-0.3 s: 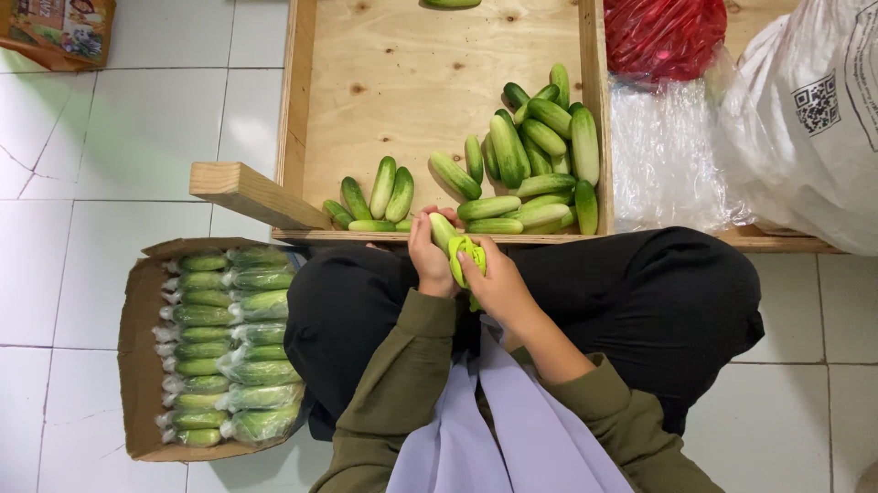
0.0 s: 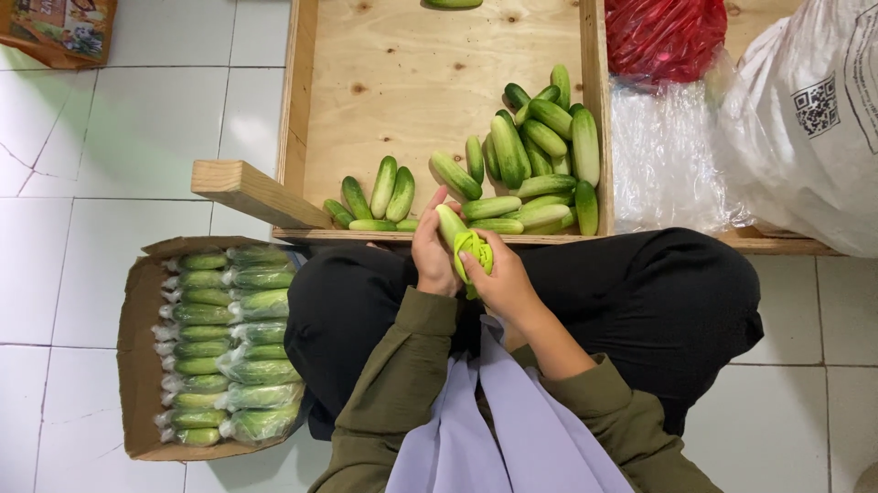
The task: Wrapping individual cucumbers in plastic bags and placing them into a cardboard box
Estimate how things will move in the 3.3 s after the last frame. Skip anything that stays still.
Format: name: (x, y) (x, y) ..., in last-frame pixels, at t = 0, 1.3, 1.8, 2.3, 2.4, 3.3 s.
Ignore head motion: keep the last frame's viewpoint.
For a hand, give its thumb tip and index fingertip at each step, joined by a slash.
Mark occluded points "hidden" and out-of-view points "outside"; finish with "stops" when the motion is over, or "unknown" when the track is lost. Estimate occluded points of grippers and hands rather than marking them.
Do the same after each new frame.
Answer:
green cucumber: (456, 233) (491, 257) (477, 247) (477, 251) (477, 251) (445, 239)
lime green cloth: (475, 255) (510, 233) (485, 247) (486, 250) (487, 248) (498, 242)
left hand: (436, 213)/(442, 190) (501, 225)/(505, 206) (462, 215)/(489, 216) (474, 213)/(476, 222) (472, 210)/(480, 213) (411, 202)/(417, 211)
right hand: (464, 253)/(470, 231) (519, 207)/(509, 220) (475, 239)/(479, 240) (481, 236)/(480, 238) (482, 230)/(480, 233) (490, 242)/(505, 225)

